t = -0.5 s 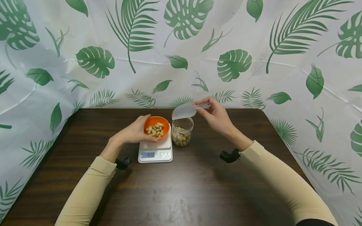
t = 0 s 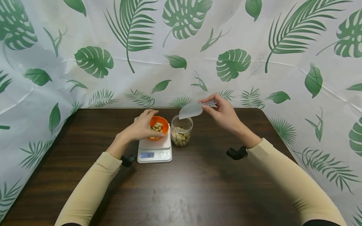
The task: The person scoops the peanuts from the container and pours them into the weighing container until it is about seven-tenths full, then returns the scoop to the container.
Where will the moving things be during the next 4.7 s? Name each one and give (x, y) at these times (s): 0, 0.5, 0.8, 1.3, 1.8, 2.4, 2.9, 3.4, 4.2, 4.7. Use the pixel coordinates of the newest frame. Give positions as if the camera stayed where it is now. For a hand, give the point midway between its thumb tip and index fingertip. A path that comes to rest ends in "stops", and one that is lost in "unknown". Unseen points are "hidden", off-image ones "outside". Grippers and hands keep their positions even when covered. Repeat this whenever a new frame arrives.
translucent plastic scoop: (193, 109) (193, 110) (191, 113) (187, 120) (184, 122) (184, 125) (182, 125) (182, 124) (180, 122) (186, 118)
left hand: (168, 123) (180, 121) (183, 122) (185, 124) stops
right hand: (209, 105) (206, 106) (201, 108) (194, 115) (190, 116) (187, 122) (187, 120) (188, 118) (188, 116) (198, 113)

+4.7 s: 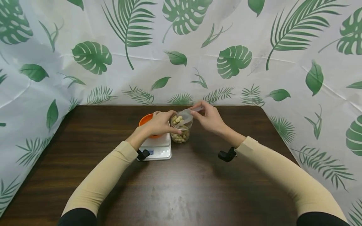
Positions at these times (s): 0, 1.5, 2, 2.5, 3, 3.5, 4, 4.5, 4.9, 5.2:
translucent plastic scoop: (186, 116) (189, 113) (192, 113) (194, 115) (195, 117) (196, 115) (189, 110) (182, 111) stops
scoopful of peanuts: (178, 119) (180, 115) (180, 114) (182, 115) (184, 116) (184, 115) (178, 111) (171, 113) (164, 119) hidden
left hand: (186, 123) (187, 118) (187, 119) (186, 119) (186, 120) (184, 119) (165, 120) (158, 124) stops
right hand: (198, 111) (206, 110) (209, 112) (212, 114) (214, 116) (214, 114) (208, 109) (198, 108) stops

